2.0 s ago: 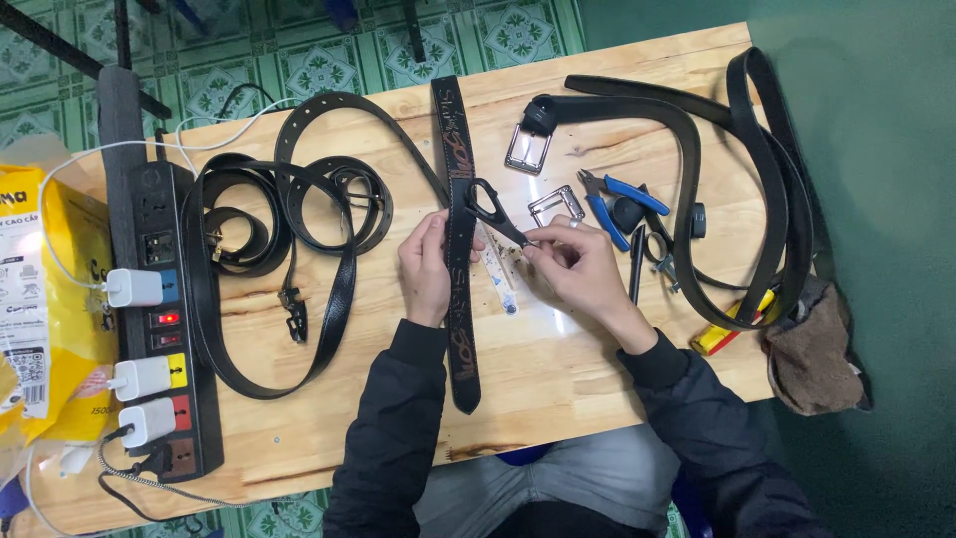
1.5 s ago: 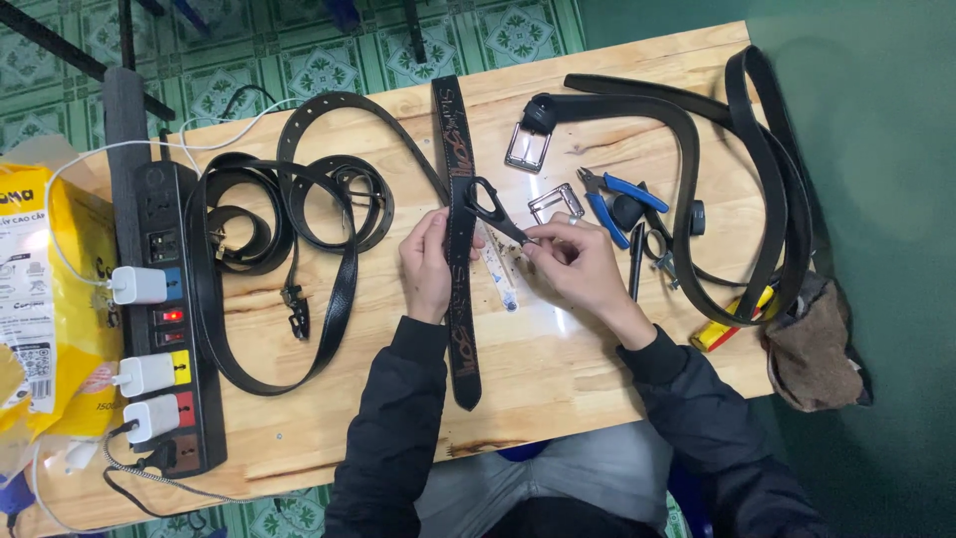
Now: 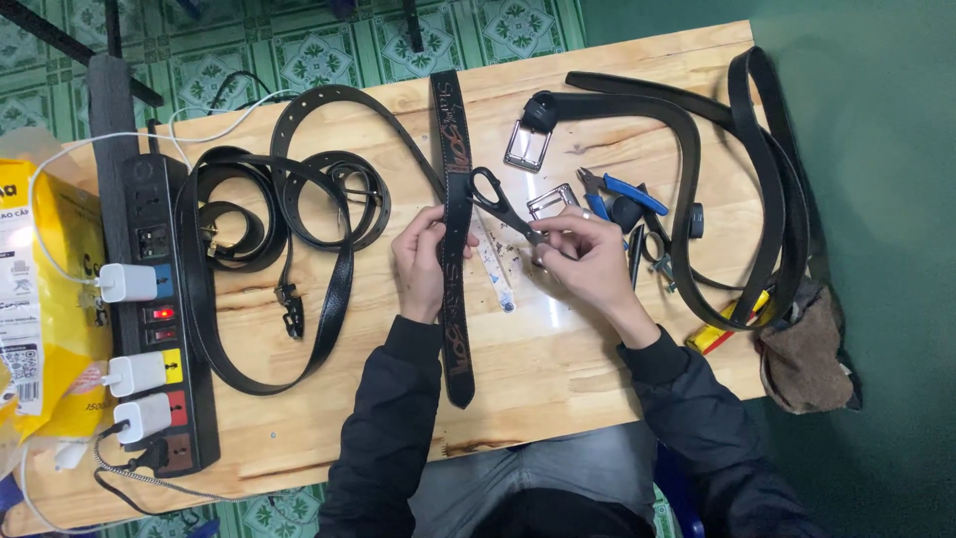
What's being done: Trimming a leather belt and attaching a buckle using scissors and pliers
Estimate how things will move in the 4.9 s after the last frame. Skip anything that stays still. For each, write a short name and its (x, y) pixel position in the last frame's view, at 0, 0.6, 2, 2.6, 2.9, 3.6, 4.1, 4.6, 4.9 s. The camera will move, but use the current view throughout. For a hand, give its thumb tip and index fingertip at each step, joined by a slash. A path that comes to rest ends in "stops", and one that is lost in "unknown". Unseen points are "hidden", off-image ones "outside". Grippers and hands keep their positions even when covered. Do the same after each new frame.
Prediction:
black leather belt strap with red lettering: (454, 236) (457, 236) (462, 259) (452, 217) (453, 208) stops
black-handled scissors: (523, 227) (522, 233) (514, 254) (505, 211) (505, 203) stops
left hand: (439, 226)/(461, 211) (447, 224)/(462, 204) (453, 253)/(473, 236) (437, 221)/(460, 207) (439, 219)/(464, 213) (436, 217)/(458, 213) (437, 219)/(457, 205) stops
right hand: (541, 249)/(531, 226) (539, 253)/(527, 232) (541, 275)/(536, 261) (512, 225)/(514, 211) (513, 213)/(516, 201) (510, 216)/(511, 205) stops

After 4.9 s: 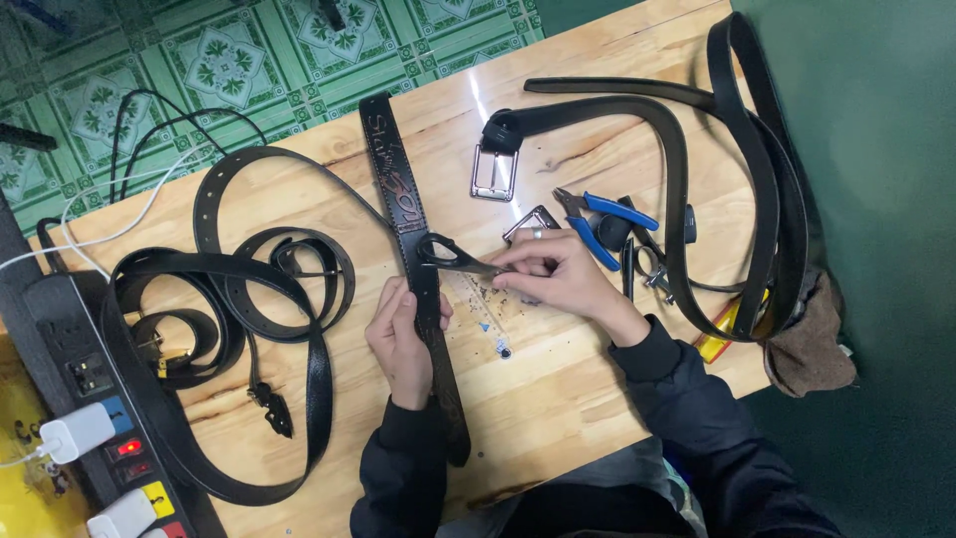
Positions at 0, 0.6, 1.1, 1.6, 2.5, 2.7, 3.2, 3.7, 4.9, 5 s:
black leather belt strap with red lettering: (421, 273) (426, 293) (477, 339) (507, 359) (488, 351) stops
black-handled scissors: (480, 267) (485, 280) (550, 357) (575, 411) (549, 375) (541, 378) (562, 363) (555, 352) stops
left hand: (412, 290)/(431, 267) (412, 297)/(429, 270) (467, 343)/(480, 318) (490, 357)/(513, 347) (476, 340)/(498, 325) (468, 338)/(492, 323) (472, 343)/(494, 326) (474, 346)/(495, 337) (473, 347)/(490, 326) (471, 345)/(488, 324)
right hand: (491, 280)/(489, 268) (496, 293)/(493, 280) (564, 376)/(559, 364) (593, 425)/(586, 420) (589, 382)/(572, 378) (579, 388)/(568, 378) (569, 379)/(567, 366) (583, 355)/(583, 347) (563, 360)/(555, 357) (573, 356)/(563, 351)

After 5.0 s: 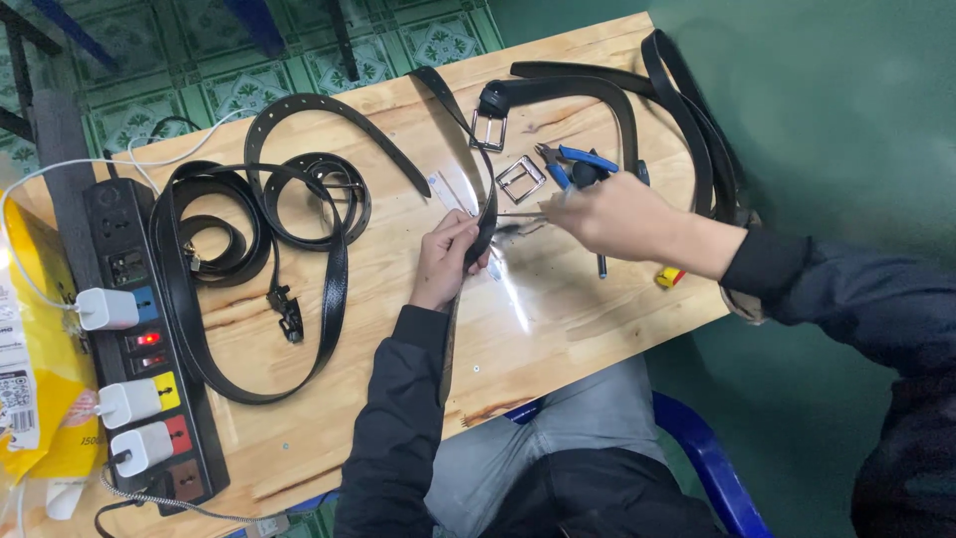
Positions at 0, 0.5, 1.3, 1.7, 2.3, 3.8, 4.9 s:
black-handled scissors: (542, 215) (550, 216) (546, 214) (549, 216) (548, 217) (539, 210) (526, 203)
left hand: (476, 227)/(490, 207) (477, 225)/(493, 215) (479, 227)/(494, 211) (478, 223)/(496, 223) (482, 228)/(496, 216) (471, 224)/(486, 211) (458, 216)/(462, 187)
right hand: (561, 210)/(552, 212) (558, 221)/(552, 220) (565, 212)/(559, 212) (552, 216)/(567, 233) (556, 223)/(548, 219) (554, 216)/(543, 218) (535, 212)/(531, 219)

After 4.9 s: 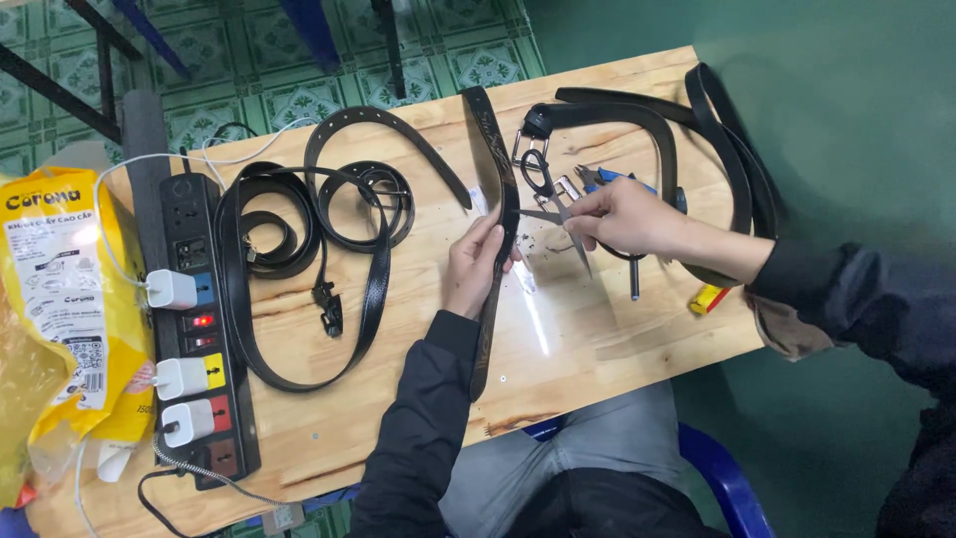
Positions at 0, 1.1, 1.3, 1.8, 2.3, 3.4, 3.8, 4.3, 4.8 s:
black leather belt strap with red lettering: (508, 233) (545, 245) (542, 244) (535, 241) (530, 244) (524, 244) stops
black-handled scissors: (565, 220) (606, 249) (594, 240) (593, 240) (588, 239) (573, 238) (576, 232) (574, 233) (568, 237)
left hand: (498, 228)/(503, 201) (536, 252)/(543, 232) (531, 249)/(538, 229) (523, 244)/(530, 224) (522, 243)/(530, 223) (513, 241)/(519, 221) stops
right hand: (572, 228)/(568, 235) (607, 247)/(617, 268) (623, 243)/(598, 236) (595, 243)/(606, 266) (599, 251)/(588, 245) (608, 236)/(591, 236) (599, 239)/(598, 245) (605, 231)/(592, 232) (599, 238)/(585, 236)

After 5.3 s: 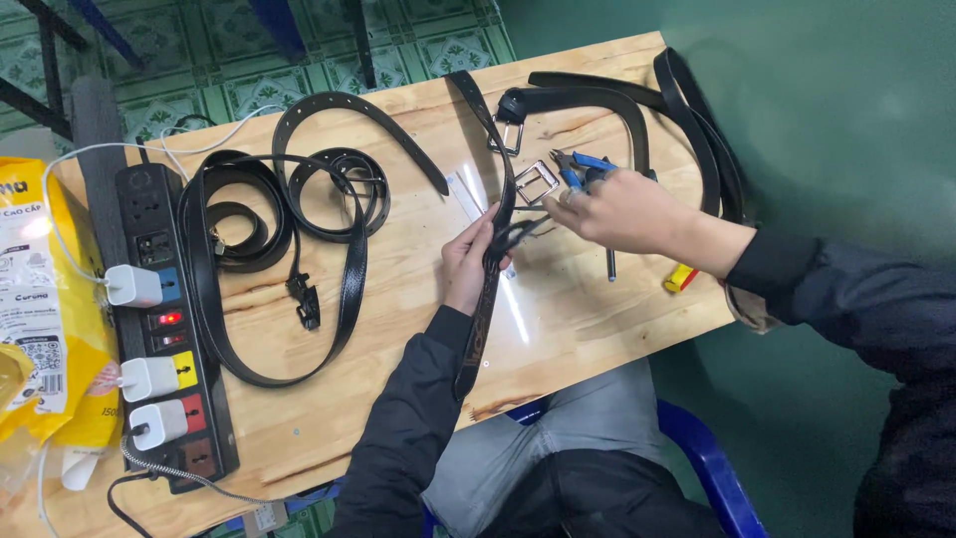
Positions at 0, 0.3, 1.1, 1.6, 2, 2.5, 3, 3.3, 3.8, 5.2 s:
black leather belt strap with red lettering: (500, 227) (500, 228) (502, 227) (500, 229) (499, 228) (498, 221) (499, 219) (499, 217) (496, 219) (490, 202)
black-handled scissors: (550, 214) (557, 218) (548, 212) (559, 216) (546, 216) (554, 209) (545, 210) (552, 202) (547, 199) (527, 162)
left hand: (489, 225)/(494, 205) (490, 226)/(497, 207) (492, 225)/(499, 206) (491, 225)/(495, 205) (487, 224)/(491, 203) (487, 219)/(492, 198) (489, 221)/(493, 200) (488, 220)/(492, 199) (476, 221)/(479, 202) (478, 208)/(482, 191)
right hand: (574, 205)/(561, 203) (561, 219)/(568, 241) (575, 219)/(572, 224) (557, 215)/(571, 235) (578, 212)/(558, 208) (559, 216)/(568, 234) (572, 212)/(556, 205) (552, 200)/(566, 227) (569, 194)/(550, 188) (542, 152)/(541, 152)

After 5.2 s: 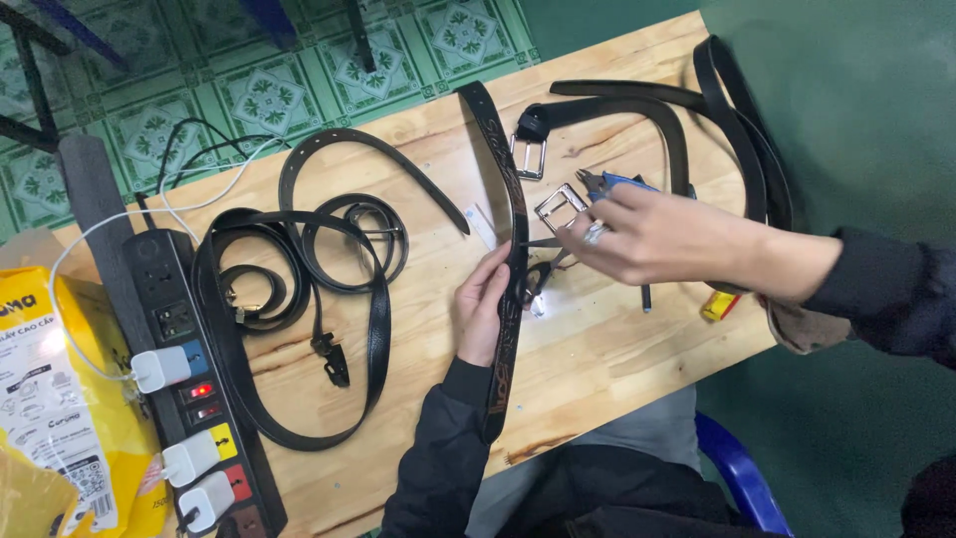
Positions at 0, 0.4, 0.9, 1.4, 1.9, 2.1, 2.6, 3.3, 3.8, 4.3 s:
black leather belt strap with red lettering: (518, 257) (525, 255) (523, 261) (519, 269) (521, 273) (519, 273) (515, 269) (530, 276) stops
black-handled scissors: (565, 244) (585, 240) (586, 250) (592, 249) (586, 277) (583, 284) (577, 276) (596, 268) (590, 268) (593, 258)
left hand: (506, 267)/(509, 243) (512, 272)/(516, 241) (516, 274)/(518, 239) (523, 276)/(518, 242) (527, 280)/(517, 244) (524, 280)/(515, 242) (516, 277)/(510, 243) (530, 285)/(528, 248) (508, 268)/(515, 245) (515, 274)/(518, 247)
right hand: (582, 235)/(580, 231) (612, 229)/(615, 235) (614, 249)/(609, 248) (660, 285)/(637, 267) (650, 305)/(623, 296) (643, 310)/(617, 297) (611, 293)/(600, 284) (631, 245)/(621, 234) (638, 246)/(622, 239) (639, 232)/(628, 221)

